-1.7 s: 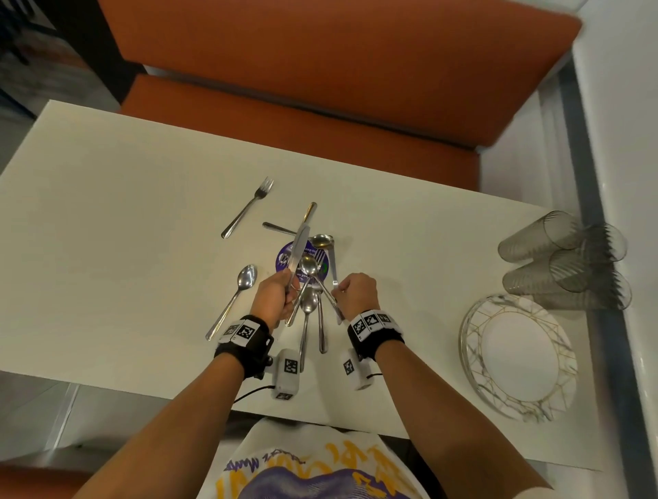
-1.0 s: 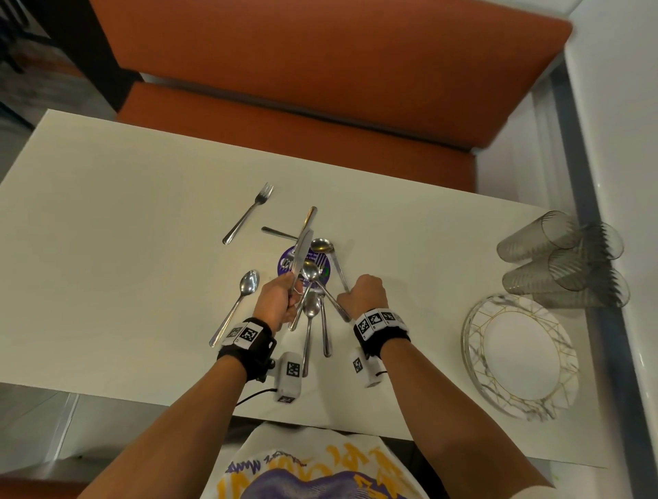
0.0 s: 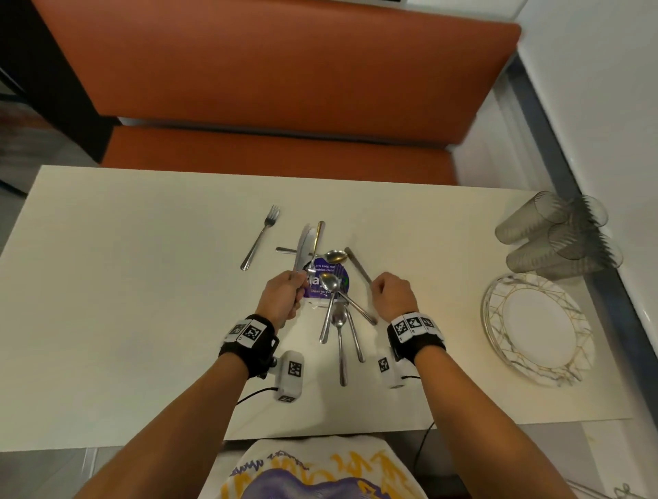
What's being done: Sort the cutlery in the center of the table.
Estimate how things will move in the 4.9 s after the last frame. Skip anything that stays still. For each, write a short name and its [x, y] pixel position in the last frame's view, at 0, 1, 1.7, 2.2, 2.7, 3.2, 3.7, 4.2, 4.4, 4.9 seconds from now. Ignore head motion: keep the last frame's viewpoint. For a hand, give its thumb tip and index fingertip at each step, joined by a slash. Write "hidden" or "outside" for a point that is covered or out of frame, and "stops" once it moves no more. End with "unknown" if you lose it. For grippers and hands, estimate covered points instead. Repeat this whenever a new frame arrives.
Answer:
silver table knives: [302, 255] [298, 250] [293, 285] [298, 288] [307, 283] [310, 269] [283, 251] [291, 249] [299, 251] [288, 247]
silver table knife: [361, 270] [324, 256] [300, 280] hidden hidden hidden hidden hidden hidden hidden
silver spoon: [349, 298] [349, 298] [349, 298] [349, 298] [349, 298] [349, 298] [349, 298] [343, 277] [361, 287] [362, 283]
left hand: [303, 274]/[304, 286] [307, 279]/[288, 284] [295, 284]/[305, 297] [299, 287]/[304, 302] [295, 290]/[301, 317] [293, 277]/[299, 302] [267, 269]/[268, 291] [276, 263]/[278, 285] [283, 265]/[285, 288] [272, 265]/[275, 287]
right hand: [375, 286]/[373, 291] [334, 248]/[322, 251] [313, 253]/[314, 247] [315, 247]/[328, 225] [340, 238]/[329, 233] [343, 232]/[332, 231] [327, 245]/[326, 240] [340, 286]/[344, 270] [356, 297]/[361, 280] [332, 268]/[337, 255]

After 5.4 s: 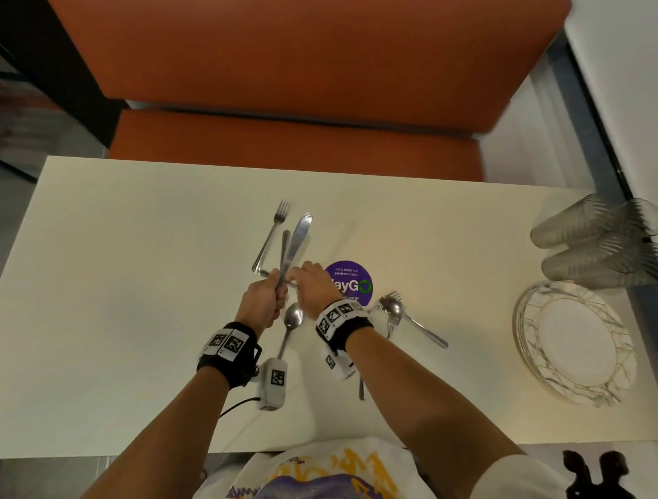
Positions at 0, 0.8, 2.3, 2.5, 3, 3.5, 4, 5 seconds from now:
silver table knives: [293, 250] [341, 257] [349, 265] stops
silver fork: [284, 257] [268, 273] stops
silver fork: [347, 325] [347, 325] [347, 325] [347, 325] [347, 325] [370, 312] [368, 322] [360, 369]
silver spoon: [286, 282] [285, 301] stops
silver spoon: [414, 322] [414, 322] [414, 322] [414, 322] [414, 322] [412, 330] [375, 340] [294, 367]
silver spoon: [362, 387] [362, 387] [362, 387] [362, 387] [362, 387] [362, 387] [362, 387] [360, 361]
left hand: [277, 269]/[281, 294] [321, 259]/[314, 286] [324, 266]/[325, 263] [325, 266]/[325, 260] [336, 278]/[339, 276] [345, 313]/[348, 312] [352, 300]/[360, 302] [295, 332]/[310, 333]
right hand: [300, 296]/[289, 280] [372, 244]/[369, 237] [375, 269]/[374, 266] [374, 272]/[375, 265] [390, 298]/[390, 284] [395, 319]/[396, 303] [370, 286]/[372, 265] [365, 323]/[365, 323]

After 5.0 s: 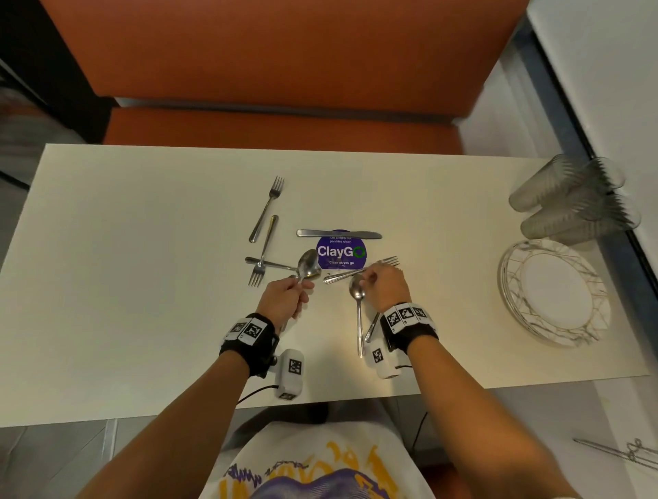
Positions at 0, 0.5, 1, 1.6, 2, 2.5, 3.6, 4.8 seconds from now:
silver spoon: [283, 318] [283, 318] [283, 318] [279, 314] [285, 307] [277, 289] hidden hidden
silver spoon: [281, 265] [281, 265] [281, 265] [281, 265] [281, 265] [281, 265] [290, 267] [305, 264]
silver spoon: [301, 282] [310, 285] [283, 287] [261, 286] [256, 278] [277, 289] [259, 278] [300, 267]
silver spoon: [359, 315] [315, 284] hidden hidden hidden hidden hidden hidden
left hand: [296, 291]/[310, 292] [310, 285]/[323, 286] [278, 293]/[290, 299] [253, 297]/[267, 306] [252, 288]/[265, 298] [276, 291]/[290, 295] [254, 293]/[261, 301] [294, 268]/[308, 279]
right hand: [361, 283]/[361, 282] [337, 253]/[336, 252] [296, 260]/[297, 255] [295, 282]/[298, 276] [301, 278]/[302, 277] [297, 254]/[299, 252] [306, 272]/[319, 272] [323, 230]/[323, 226]

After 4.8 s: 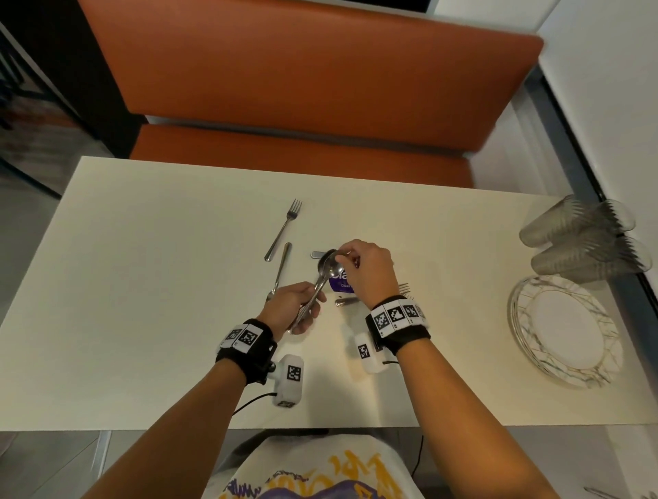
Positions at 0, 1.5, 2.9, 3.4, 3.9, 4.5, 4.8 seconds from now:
silver fork: [355, 299] [355, 299] [379, 288] [397, 279] [364, 277] [332, 302] [337, 297]
silver fork: [398, 319] [398, 319] [398, 319] [398, 319] [398, 319] [396, 330] [371, 311]
silver spoon: [316, 290] [363, 267] [366, 269] stops
left hand: [309, 290]/[322, 302] [341, 271]/[341, 266] [338, 276]/[342, 275] [360, 263]/[367, 260] [353, 275]/[364, 290] [326, 300]/[337, 296] [335, 291]/[342, 294]
right hand: [340, 255]/[340, 251] [387, 265]/[383, 266] [399, 289]/[404, 291] [415, 263]/[412, 263] [393, 265]/[391, 266] [407, 305]/[408, 304] [378, 282]/[380, 280]

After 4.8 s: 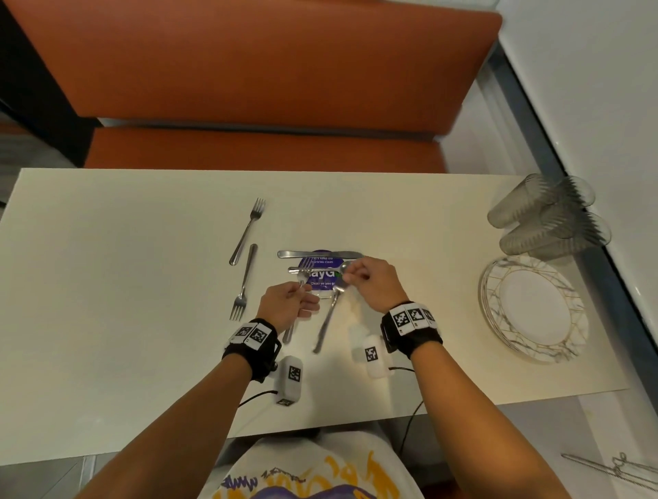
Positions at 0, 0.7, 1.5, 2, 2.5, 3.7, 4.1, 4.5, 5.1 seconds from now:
silver fork: [248, 231] [248, 231] [248, 231] [248, 231] [248, 231] [248, 231] [250, 233] [244, 243] [258, 260]
silver fork: [245, 282] [245, 282] [245, 285] [233, 256] [247, 261] hidden hidden hidden hidden
silver fork: [297, 299] [280, 298] [206, 281] [194, 274] [236, 267] [215, 261] [210, 257] [201, 250] [255, 264]
silver fork: [330, 312] [270, 293] hidden hidden hidden hidden hidden hidden hidden
left hand: [302, 290]/[310, 292] [280, 283]/[297, 285] [203, 290]/[221, 290] [193, 281]/[208, 279] [236, 273]/[250, 276] [212, 268]/[224, 273] [203, 262]/[215, 270] [194, 257]/[210, 262] [253, 253]/[269, 257]
right hand: [345, 277]/[347, 275] [296, 260]/[294, 255] [250, 284]/[236, 284] [229, 261]/[231, 257] [248, 246]/[255, 244] [249, 221]/[249, 222] [248, 212]/[265, 199] [261, 215]/[257, 213] [269, 227]/[270, 223]

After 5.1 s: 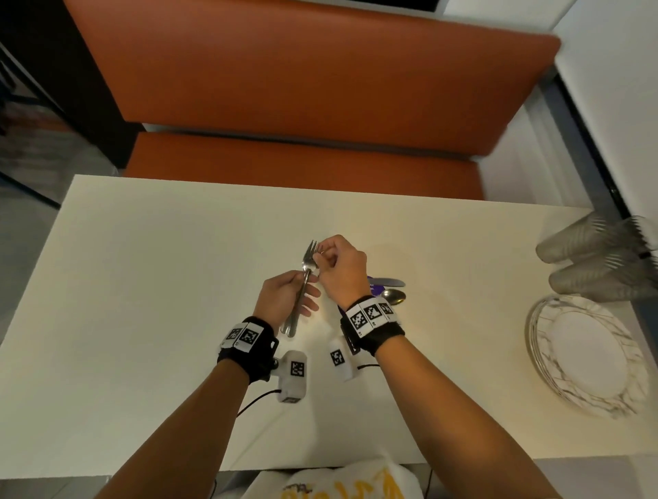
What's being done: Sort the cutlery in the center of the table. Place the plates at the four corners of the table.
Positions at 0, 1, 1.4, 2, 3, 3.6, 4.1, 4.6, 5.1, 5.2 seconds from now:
silver fork: [300, 291] [357, 299] [367, 316] [362, 315] [343, 314] [343, 314] [343, 314] [343, 314] hidden hidden
stack of marbled plates: [586, 355] [586, 355] [586, 355] [586, 355] [586, 355] [569, 349] [542, 344] [444, 321] [368, 307] [359, 302]
left hand: [299, 279]/[314, 284] [350, 313]/[348, 308] [349, 320]/[352, 313] [343, 319]/[348, 313] [478, 319]/[486, 319] [560, 331]/[533, 304] [522, 318]/[507, 300] [408, 295]/[391, 297] [315, 271]/[320, 298] [308, 270]/[313, 284]
right hand: [318, 254]/[319, 250] [392, 277]/[389, 273] [400, 316]/[404, 312] [393, 314]/[397, 312] [547, 338]/[539, 332] [623, 359]/[633, 346] [596, 349]/[607, 337] [503, 309]/[510, 297] [443, 278]/[446, 267] [453, 268]/[452, 258]

